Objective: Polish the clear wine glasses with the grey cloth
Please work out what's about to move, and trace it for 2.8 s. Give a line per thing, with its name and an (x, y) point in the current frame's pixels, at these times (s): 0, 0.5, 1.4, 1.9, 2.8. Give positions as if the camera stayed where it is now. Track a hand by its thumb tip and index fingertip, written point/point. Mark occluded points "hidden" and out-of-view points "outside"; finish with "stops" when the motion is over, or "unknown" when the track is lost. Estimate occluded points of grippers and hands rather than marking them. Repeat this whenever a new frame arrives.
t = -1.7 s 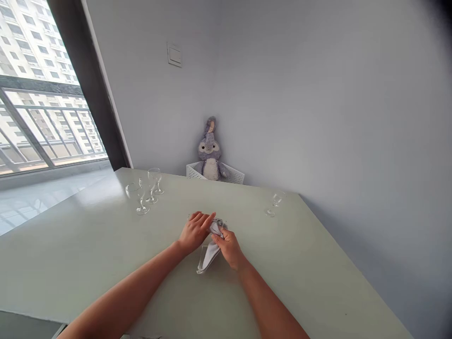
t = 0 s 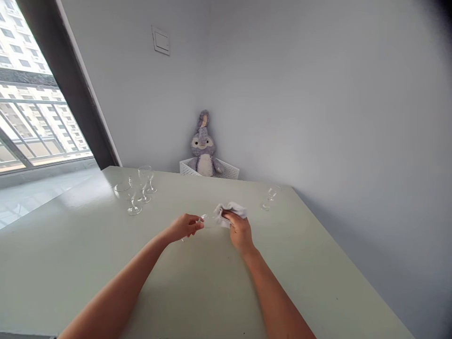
grey cloth: (230, 213) (221, 214) (211, 239) (221, 216) (208, 240)
clear wine glass: (201, 223) (209, 226) (213, 218) (192, 218) (202, 214)
left hand: (202, 225)/(202, 227) (207, 232)/(207, 233) (212, 225)/(213, 215) (199, 212)/(196, 210) (209, 223)/(198, 211)
right hand: (232, 223)/(220, 216) (219, 224)/(212, 219) (215, 224)/(208, 228) (213, 231)/(211, 218) (205, 231)/(204, 230)

